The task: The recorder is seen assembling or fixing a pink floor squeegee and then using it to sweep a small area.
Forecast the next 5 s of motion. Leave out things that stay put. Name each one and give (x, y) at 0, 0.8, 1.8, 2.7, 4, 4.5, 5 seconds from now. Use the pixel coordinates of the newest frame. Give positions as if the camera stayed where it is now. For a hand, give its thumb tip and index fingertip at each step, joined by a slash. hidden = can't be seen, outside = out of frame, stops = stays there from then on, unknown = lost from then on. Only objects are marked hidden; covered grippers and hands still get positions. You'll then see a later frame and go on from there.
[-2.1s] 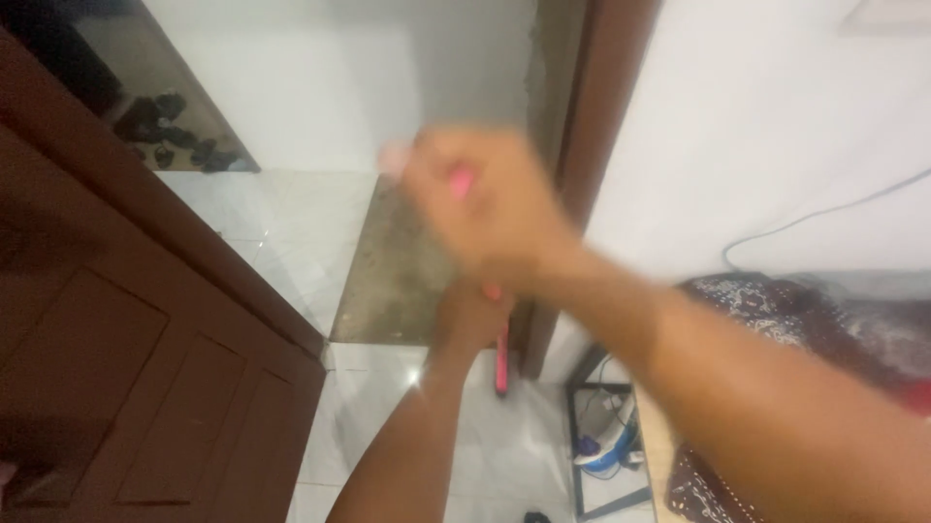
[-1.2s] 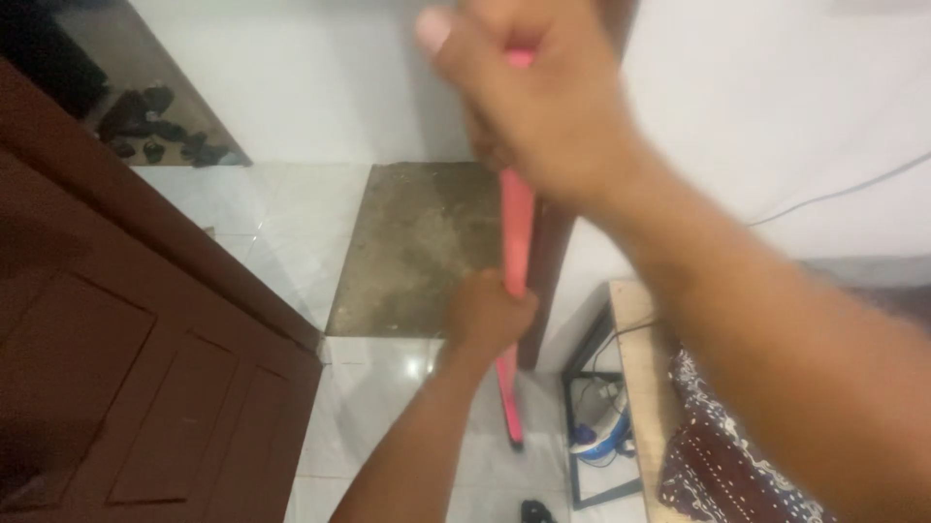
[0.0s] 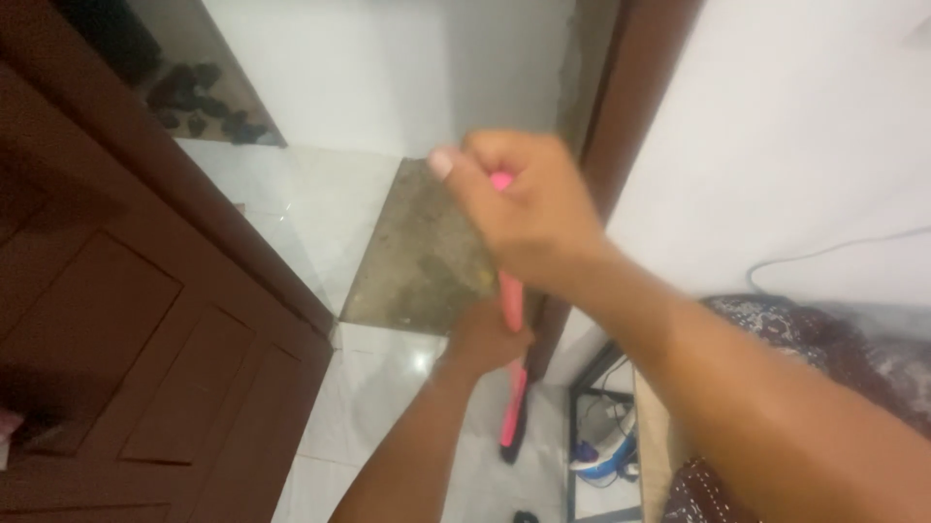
pink long-handled squeegee broom: (512, 320) (515, 291) (434, 336) (378, 422) (294, 469) (372, 387) (358, 354)
left hand: (527, 332)/(520, 318) (515, 307)/(518, 295) (442, 347)/(447, 332) (400, 430)/(400, 421) (338, 476)/(338, 467) (418, 382)/(417, 379) (396, 316)/(415, 304)
right hand: (442, 163)/(485, 215) (524, 102)/(545, 167) (436, 60)/(457, 112) (317, 276)/(364, 321) (238, 278)/(283, 311) (287, 266)/(315, 327) (270, 362)/(308, 381)

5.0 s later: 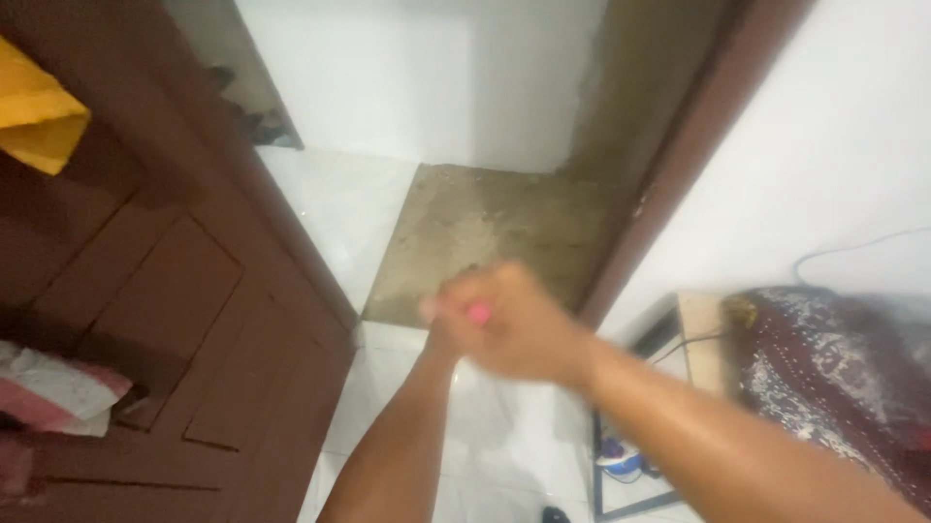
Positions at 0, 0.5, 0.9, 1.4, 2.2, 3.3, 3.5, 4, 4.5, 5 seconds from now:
pink long-handled squeegee broom: (465, 320) (416, 323) (383, 365) (400, 324) (450, 353) (494, 315) (474, 349) (473, 346) (482, 345) (548, 300)
left hand: (480, 292)/(495, 283) (429, 331)/(421, 335) (397, 373)/(394, 378) (418, 328)/(414, 331) (448, 363)/(449, 364) (491, 326)/(485, 326) (473, 352)/(469, 352) (470, 351)/(470, 349) (480, 347)/(480, 343) (544, 297)/(526, 311)
right hand: (434, 307)/(460, 329) (442, 84)/(472, 135) (358, 257)/(390, 294) (392, 186)/(428, 235) (486, 309)/(505, 340) (572, 242)/(593, 283) (522, 329)/(552, 349) (518, 332)/(550, 344) (531, 336)/(559, 355) (719, 98)/(710, 144)

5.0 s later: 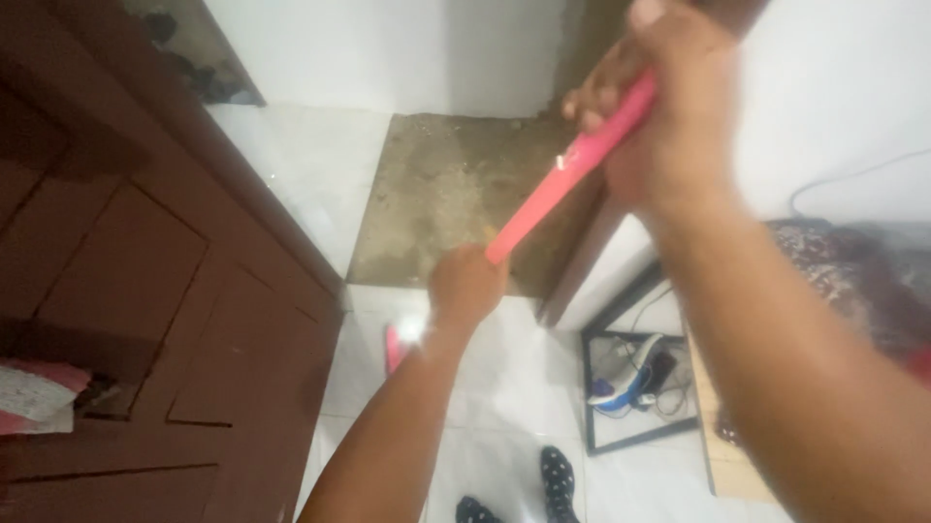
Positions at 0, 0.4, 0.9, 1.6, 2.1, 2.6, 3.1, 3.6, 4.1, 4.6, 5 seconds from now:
pink long-handled squeegee broom: (498, 254) (504, 290) (525, 259) (487, 280) (533, 297) (495, 254) (560, 316) (585, 247) (573, 270) (613, 245) (567, 199)
left hand: (503, 252)/(487, 267) (514, 290)/(490, 306) (526, 252)/(509, 263) (513, 262)/(515, 253) (527, 317)/(523, 318) (499, 260)/(494, 248) (568, 328)/(554, 331) (578, 258)/(571, 254) (570, 290)/(555, 285) (599, 284)/(582, 279) (566, 238)/(555, 237)
right hand: (640, 22)/(638, 76) (537, 120)/(552, 180) (616, 10)/(618, 105) (492, 230)/(513, 253) (620, 62)/(608, 109) (522, 209)/(533, 227) (644, 86)/(639, 152) (708, 134)/(693, 195) (614, 165)/(623, 223) outside/(707, 72) (630, 61)/(641, 131)

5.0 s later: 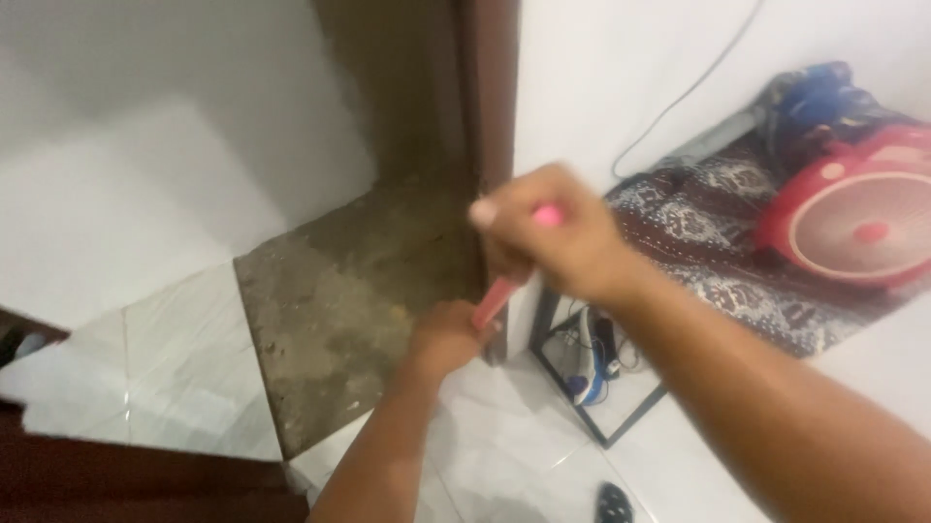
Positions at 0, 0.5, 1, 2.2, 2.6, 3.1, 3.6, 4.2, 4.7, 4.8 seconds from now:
pink long-handled squeegee broom: (483, 315) (542, 353) (523, 346) outside outside outside outside outside outside outside
left hand: (496, 326)/(484, 327) (568, 378)/(550, 372) (514, 344)/(503, 351) outside outside outside outside outside outside outside
right hand: (481, 215)/(527, 263) (512, 219)/(551, 262) (580, 303)/(620, 350) unknown

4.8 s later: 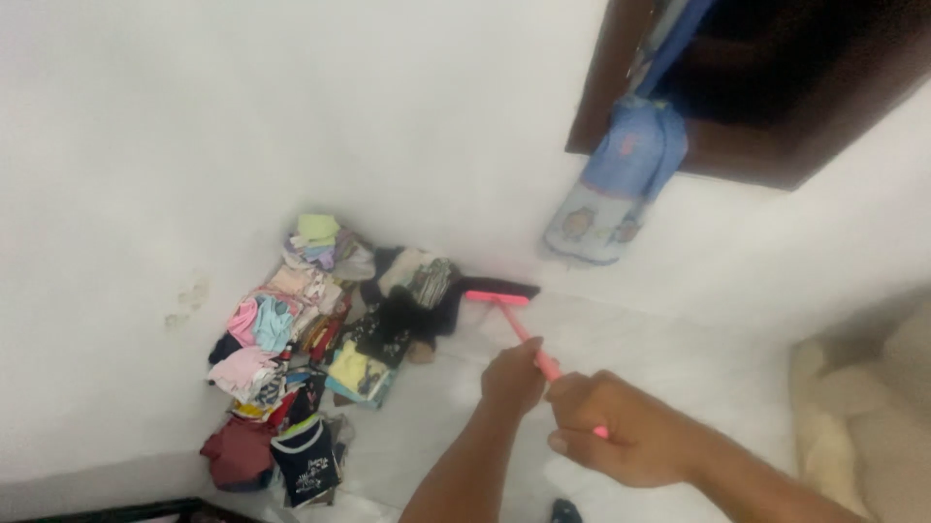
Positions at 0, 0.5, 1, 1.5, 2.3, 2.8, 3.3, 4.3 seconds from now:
pink long-handled squeegee broom: (545, 363) (572, 309) (585, 293) (562, 294) (478, 307) (487, 315) (450, 305) (394, 245)
left hand: (549, 364)/(538, 348) (568, 314)/(557, 300) (571, 296)/(567, 285) (581, 303)/(572, 296) (512, 303)/(515, 294) (492, 324)/(492, 319) (459, 276)/(472, 261) (301, 404)/(294, 355)
right hand: (557, 442)/(600, 436) (602, 383)/(642, 365) (630, 338)/(664, 319) (572, 292)/(606, 311) (434, 306)/(465, 328) (423, 287)/(462, 319) (402, 306)/(440, 331) (341, 246)/(391, 278)

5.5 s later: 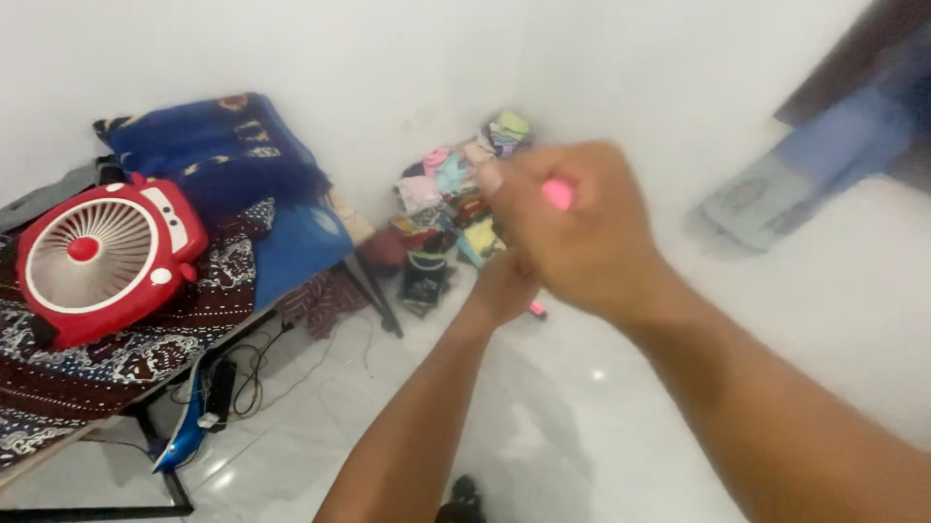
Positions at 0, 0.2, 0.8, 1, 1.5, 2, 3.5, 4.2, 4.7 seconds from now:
pink long-handled squeegee broom: (538, 254) (501, 322) (355, 370) (270, 368) (22, 452) outside outside (91, 439) (348, 468)
red car-shaped fan: (105, 257) (105, 257) (105, 257) (105, 257) (202, 323) (171, 313) outside outside outside
left hand: (547, 268)/(549, 260) (526, 307)/(536, 290) (392, 368)/(388, 368) (296, 376)/(292, 381) (65, 453)/(81, 464) outside outside (96, 467)/(119, 466) (430, 457)/(400, 447)
right hand: (492, 181)/(508, 236) (472, 305)/(498, 331) (250, 276)/(290, 329) (114, 260)/(128, 304) (267, 299)/(280, 291) (219, 273)/(234, 278) outside outside (309, 357)/(304, 337)

